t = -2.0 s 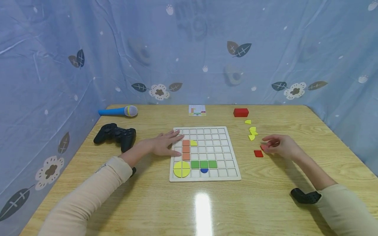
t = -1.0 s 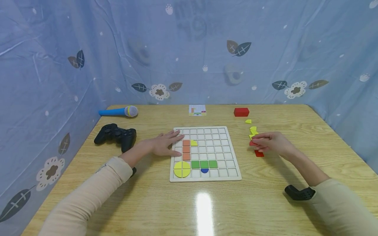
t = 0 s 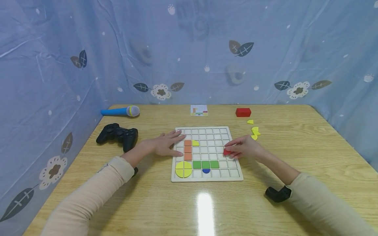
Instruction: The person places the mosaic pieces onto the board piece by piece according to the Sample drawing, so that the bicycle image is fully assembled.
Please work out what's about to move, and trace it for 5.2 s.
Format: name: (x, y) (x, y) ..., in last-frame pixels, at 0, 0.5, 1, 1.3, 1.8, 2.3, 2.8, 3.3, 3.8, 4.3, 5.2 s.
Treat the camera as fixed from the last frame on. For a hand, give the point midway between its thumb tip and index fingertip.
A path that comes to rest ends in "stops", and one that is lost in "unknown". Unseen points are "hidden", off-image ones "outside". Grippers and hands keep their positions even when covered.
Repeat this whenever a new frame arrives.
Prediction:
right hand: (227, 150) (223, 152) (222, 152) (223, 153) (224, 152) (224, 144) (217, 148) (231, 139) (254, 138) (261, 148) (260, 152)

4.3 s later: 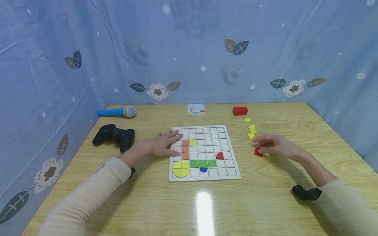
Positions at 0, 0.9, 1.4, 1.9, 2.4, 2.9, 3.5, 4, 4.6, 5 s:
red square tile: (259, 152) (256, 151) (251, 150) (236, 153) (229, 154) stops
right hand: (258, 147) (257, 150) (252, 148) (238, 151) (230, 152) (230, 154) (230, 152) (236, 148) (262, 133) (260, 129)

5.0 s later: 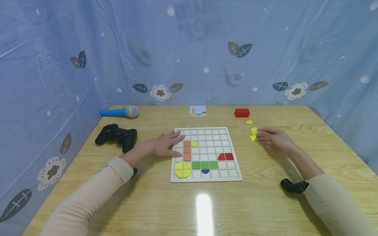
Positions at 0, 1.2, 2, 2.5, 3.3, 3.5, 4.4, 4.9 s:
yellow quarter-circle tile: (253, 138) (251, 140) (250, 142) (251, 141) (241, 152) (239, 157) (227, 171) (225, 173)
right hand: (262, 131) (257, 133) (252, 143) (253, 144) (244, 152) (242, 157) (229, 172) (227, 171)

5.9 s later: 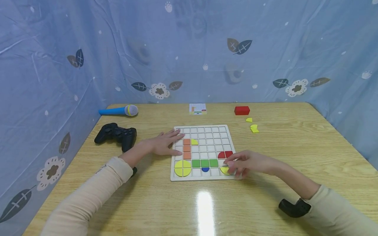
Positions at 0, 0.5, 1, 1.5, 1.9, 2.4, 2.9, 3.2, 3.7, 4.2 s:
yellow quarter-circle tile: (255, 130) (255, 130) (255, 130) (255, 130) (255, 130) (253, 131) (247, 132) stops
right hand: (229, 166) (248, 146) (260, 137) (264, 128) (261, 127) (257, 128) (250, 129) (247, 130) (247, 132) (247, 133)

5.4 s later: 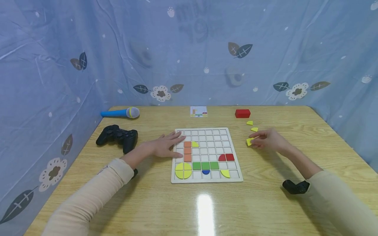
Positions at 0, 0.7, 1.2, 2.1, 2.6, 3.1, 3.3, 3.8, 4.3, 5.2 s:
yellow quarter-circle tile: (249, 142) (239, 159) (235, 171) stops
right hand: (252, 141) (243, 159) (238, 170) (235, 170) (242, 162) (259, 140) (263, 134) (267, 126) (260, 124) (253, 130)

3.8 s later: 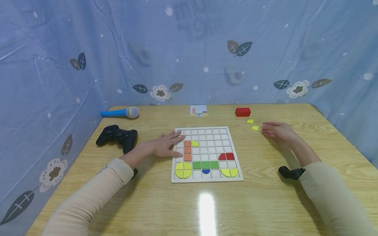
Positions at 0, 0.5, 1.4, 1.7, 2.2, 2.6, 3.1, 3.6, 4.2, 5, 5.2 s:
yellow quarter-circle tile: (255, 128) (255, 128) (253, 130) (255, 130) (251, 129) (244, 134) (234, 147) (226, 158) (224, 165) stops
right hand: (267, 124) (260, 123) (254, 129) (254, 130) (254, 130) (248, 134) (237, 145) (230, 158) (226, 163) (220, 161) (220, 161)

